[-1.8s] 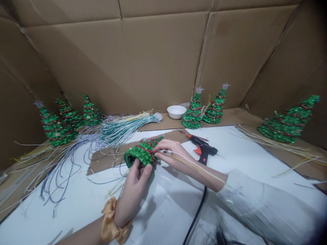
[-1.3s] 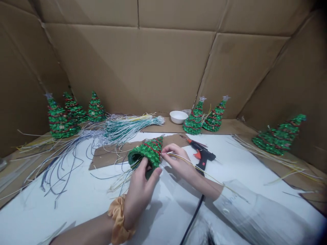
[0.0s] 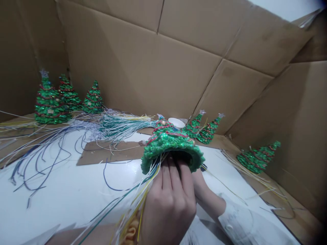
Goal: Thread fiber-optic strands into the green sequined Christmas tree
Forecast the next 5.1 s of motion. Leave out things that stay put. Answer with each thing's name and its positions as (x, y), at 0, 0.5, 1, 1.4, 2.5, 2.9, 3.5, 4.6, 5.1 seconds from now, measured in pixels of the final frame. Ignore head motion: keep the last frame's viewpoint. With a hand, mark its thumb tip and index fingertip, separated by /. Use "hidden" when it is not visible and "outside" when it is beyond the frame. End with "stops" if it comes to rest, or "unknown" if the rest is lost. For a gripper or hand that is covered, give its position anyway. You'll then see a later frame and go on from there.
green sequined Christmas tree: (170, 142) (167, 140) (165, 140) (165, 140) (165, 141) (165, 141) hidden (161, 150) (157, 153)
yellow and white wire strand: hidden hidden hidden hidden hidden hidden hidden (200, 167) (194, 164)
left hand: (185, 179)/(180, 162) (183, 181)/(178, 162) (180, 177)/(176, 160) (180, 176)/(177, 161) (177, 177)/(175, 163) (176, 177)/(178, 165) unknown

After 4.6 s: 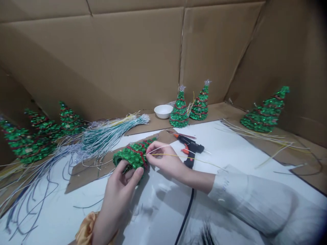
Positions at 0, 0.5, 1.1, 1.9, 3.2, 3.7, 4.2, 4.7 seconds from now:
yellow and white wire strand: (184, 157) (179, 154) (176, 152) (178, 155) (174, 168) (172, 171) (163, 179) (165, 181)
left hand: (145, 167)/(141, 164) (130, 170)/(133, 162) (140, 162)/(140, 155) (139, 164)/(140, 159) (140, 164)/(141, 160) (138, 167)/(139, 163) (137, 168)/(140, 163) (138, 165)/(140, 161)

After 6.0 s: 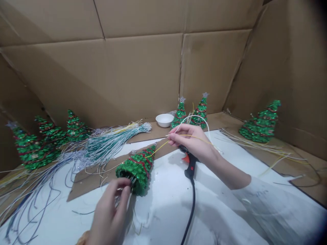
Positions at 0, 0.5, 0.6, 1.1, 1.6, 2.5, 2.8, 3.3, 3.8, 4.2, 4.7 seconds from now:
yellow and white wire strand: (192, 133) (190, 170) (189, 171) (193, 171) (174, 144) (189, 137) (192, 137) (187, 138) (178, 173) (160, 185) (156, 179)
left hand: (129, 187)/(130, 184) (148, 181)/(153, 174) (146, 182)/(149, 179) (148, 181)/(149, 184) (136, 169)/(135, 175) (140, 161)/(143, 162) (141, 164)/(143, 176) (140, 166)/(140, 174) (149, 185)/(152, 183) (154, 190)/(156, 190) (152, 186)/(153, 186)
right hand: (169, 134)/(173, 136) (151, 173)/(152, 176) (151, 173)/(151, 178) (153, 167)/(156, 172) (175, 135)/(173, 139) (174, 140)/(172, 141) (174, 142)/(172, 143) (173, 140)/(171, 142) (201, 174)/(199, 196) (162, 184)/(155, 186) (160, 181)/(159, 186)

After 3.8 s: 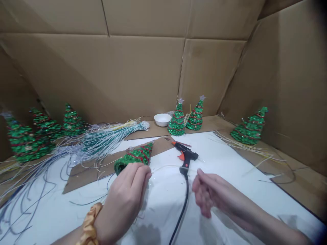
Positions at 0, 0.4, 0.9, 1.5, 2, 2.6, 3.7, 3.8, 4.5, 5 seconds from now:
yellow and white wire strand: (175, 167) (157, 178) (154, 172) (153, 174) (155, 183) (155, 181) hidden hidden (147, 157) (147, 157)
left hand: (148, 177)/(151, 176) (152, 182)/(154, 181) (150, 178)/(151, 178) (149, 177)/(149, 181) (159, 182)/(150, 190) (150, 184)/(144, 195) (139, 170)/(138, 168) stops
right hand: (195, 168)/(192, 188) (160, 176)/(153, 178) (158, 174)/(157, 178) (157, 173)/(155, 178) (161, 184)/(159, 190) (161, 180)/(161, 186) (149, 157)/(148, 160) (148, 157)/(147, 161) stops

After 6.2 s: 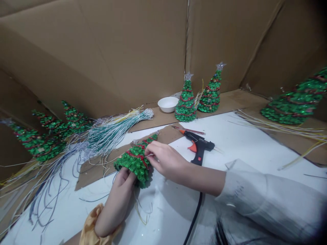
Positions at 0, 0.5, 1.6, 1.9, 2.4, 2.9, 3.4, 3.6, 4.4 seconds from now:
yellow and white wire strand: (150, 155) (148, 157) (152, 156) (150, 157) (151, 157) (151, 156) (150, 156) (150, 156) (156, 157)
left hand: (139, 167)/(140, 168) (145, 169)/(144, 161) (146, 169)/(150, 162) (142, 169)/(149, 160) (144, 165)/(149, 159) (144, 168)/(148, 161) (143, 167)/(148, 160) (143, 165)/(147, 157) (141, 164)/(143, 160)

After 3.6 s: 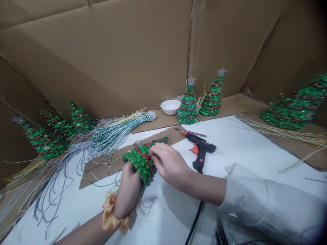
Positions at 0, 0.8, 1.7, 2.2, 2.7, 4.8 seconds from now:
green sequined Christmas tree: (142, 157) (143, 156) (135, 158) (132, 164) (133, 163) (131, 160)
yellow and white wire strand: (154, 156) (159, 157) (241, 168) hidden hidden (198, 171)
left hand: (146, 165)/(151, 157) (145, 163)/(147, 160) (117, 167)/(124, 155) (115, 176)/(126, 163) (113, 174)/(125, 162) (131, 191)/(128, 184)
right hand: (155, 157)/(152, 161) (156, 158)/(153, 160) (202, 130)/(204, 131) unknown

